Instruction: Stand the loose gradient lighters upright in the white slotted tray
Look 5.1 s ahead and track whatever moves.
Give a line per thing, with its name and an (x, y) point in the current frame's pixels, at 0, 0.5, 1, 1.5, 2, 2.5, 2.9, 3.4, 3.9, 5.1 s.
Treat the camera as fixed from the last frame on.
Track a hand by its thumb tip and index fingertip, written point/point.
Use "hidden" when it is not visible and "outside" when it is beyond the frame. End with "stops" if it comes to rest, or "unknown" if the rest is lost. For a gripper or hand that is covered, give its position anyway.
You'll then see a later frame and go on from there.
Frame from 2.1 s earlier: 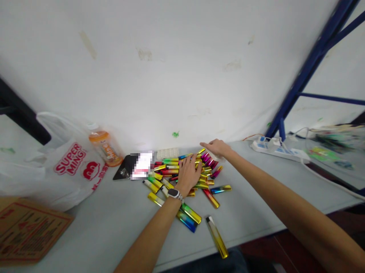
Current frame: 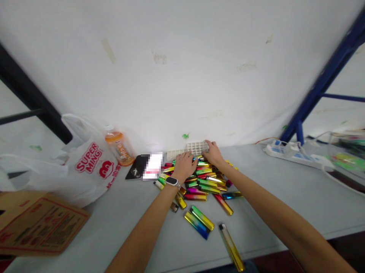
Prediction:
bunch of gradient lighters: (210, 180) (210, 180) (210, 180) (220, 179) (217, 178) (211, 179) stops
silver-gold gradient lighter: (232, 247) (232, 247) (232, 247) (235, 257) (220, 214) (217, 205) stops
gold gradient lighter with black top: hidden hidden hidden hidden hidden hidden (206, 156) (212, 155) (204, 159) (200, 168)
left hand: (197, 159)/(195, 157) (198, 159)/(195, 158) (198, 157)/(196, 156) (180, 162)/(186, 155) (181, 163)/(185, 157) (184, 163)/(188, 160) (189, 165)/(192, 164) (195, 165)/(197, 164) (196, 162)/(196, 157) (189, 164)/(194, 168)
right hand: (205, 152)/(206, 140) (205, 153)/(205, 144) (204, 152)/(205, 148) (192, 182)/(195, 168) (186, 164)/(186, 160) (198, 157)/(193, 157) (209, 158)/(204, 156) (214, 157)/(211, 156) (204, 162)/(203, 159) (200, 160)/(198, 172)

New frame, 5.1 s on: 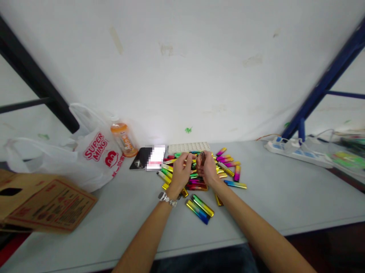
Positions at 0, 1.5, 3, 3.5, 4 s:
gold gradient lighter with black top: (202, 159) (189, 155) (170, 142) stops
left hand: (192, 155)/(196, 159) (196, 154)/(194, 153) (170, 138)/(172, 137) (170, 139)/(172, 138) (167, 144)/(173, 137)
right hand: (202, 152)/(200, 163) (195, 151)/(192, 158) (190, 156)/(189, 158) (190, 157)/(189, 159) (189, 162)/(187, 161)

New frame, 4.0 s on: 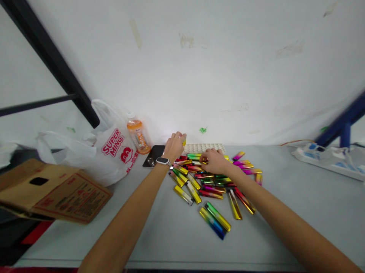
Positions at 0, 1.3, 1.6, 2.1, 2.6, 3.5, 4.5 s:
gold gradient lighter with black top: (204, 162) (209, 161) (208, 164) (207, 165) (207, 165) (208, 166) (189, 141)
left hand: (180, 143)/(187, 136) (202, 160)/(206, 158) (206, 163)/(210, 162) (206, 164)/(211, 163) (208, 164)/(211, 163) (208, 164)/(212, 163) (189, 138)/(192, 137)
right hand: (204, 164)/(201, 163) (215, 153)/(213, 165) (214, 158)/(215, 170) (213, 162)/(212, 169) (211, 159)/(211, 169) (211, 161)/(209, 168) (218, 155)/(214, 158)

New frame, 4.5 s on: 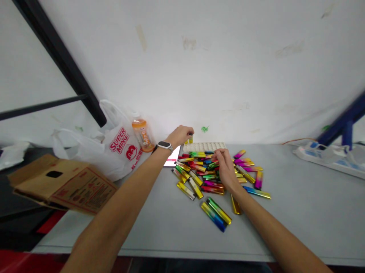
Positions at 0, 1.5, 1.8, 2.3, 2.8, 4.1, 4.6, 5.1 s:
gold gradient lighter with black top: hidden hidden hidden (187, 161) (200, 156) (210, 161) stops
left hand: (191, 136)/(194, 136) (188, 136)/(190, 139) (182, 138)/(190, 136) (170, 157)/(178, 154) (201, 149)/(202, 153) (209, 158)/(206, 170) stops
right hand: (219, 152)/(215, 155) (210, 154)/(208, 160) (199, 159)/(198, 161) (191, 163)/(193, 160) (203, 164)/(205, 167) (213, 157)/(216, 169) (212, 157)/(215, 170) (211, 160)/(210, 163)

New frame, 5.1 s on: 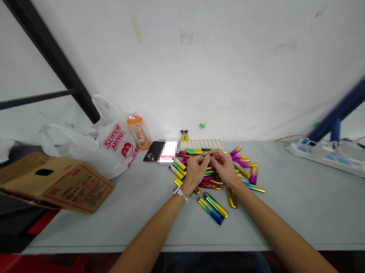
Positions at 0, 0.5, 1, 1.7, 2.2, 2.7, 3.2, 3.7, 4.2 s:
gold gradient lighter with black top: (208, 157) (200, 163) (196, 151) (190, 136) stops
gold gradient lighter with black top: hidden hidden hidden hidden hidden hidden hidden (178, 161) (199, 155)
left hand: (209, 155)/(203, 167) (193, 148)/(206, 168) (191, 146)/(195, 158) (177, 155)/(179, 162) (174, 159)/(173, 168) (168, 156)/(169, 165) (164, 158)/(170, 167) (165, 160)/(171, 166) (203, 150)/(204, 155)
right hand: (209, 156)/(208, 159) (202, 161)/(202, 159) (198, 149)/(196, 146) (189, 133)/(189, 133) (189, 133)/(189, 132) (189, 136)/(189, 132) (185, 145)/(187, 136) (177, 160)/(183, 161) (201, 159)/(199, 161)

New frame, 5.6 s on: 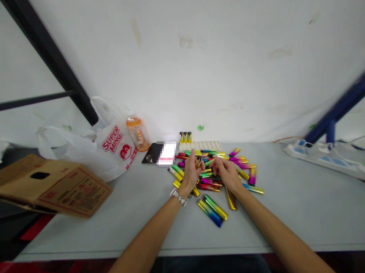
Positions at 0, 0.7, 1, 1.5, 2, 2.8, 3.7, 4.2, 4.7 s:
gold gradient lighter with black top: (198, 162) (201, 162) (198, 162) (195, 138) stops
gold gradient lighter with black top: hidden hidden hidden (191, 176) (191, 176) (191, 176) (190, 174) (198, 158) (204, 162)
left hand: (195, 149)/(203, 169) (199, 152)/(202, 168) (192, 149)/(202, 167) (184, 156)/(188, 165) (163, 153)/(182, 157) (164, 154)/(182, 156) (169, 153)/(184, 157) (202, 152)/(201, 158) (199, 154)/(203, 165)
right hand: (216, 157)/(210, 168) (208, 162)/(207, 159) (200, 161)/(200, 159) (196, 136)/(196, 134) (194, 135)/(193, 134) (194, 139)/(192, 133) (191, 176)/(195, 176) (198, 160)/(200, 165) (208, 156)/(210, 167)

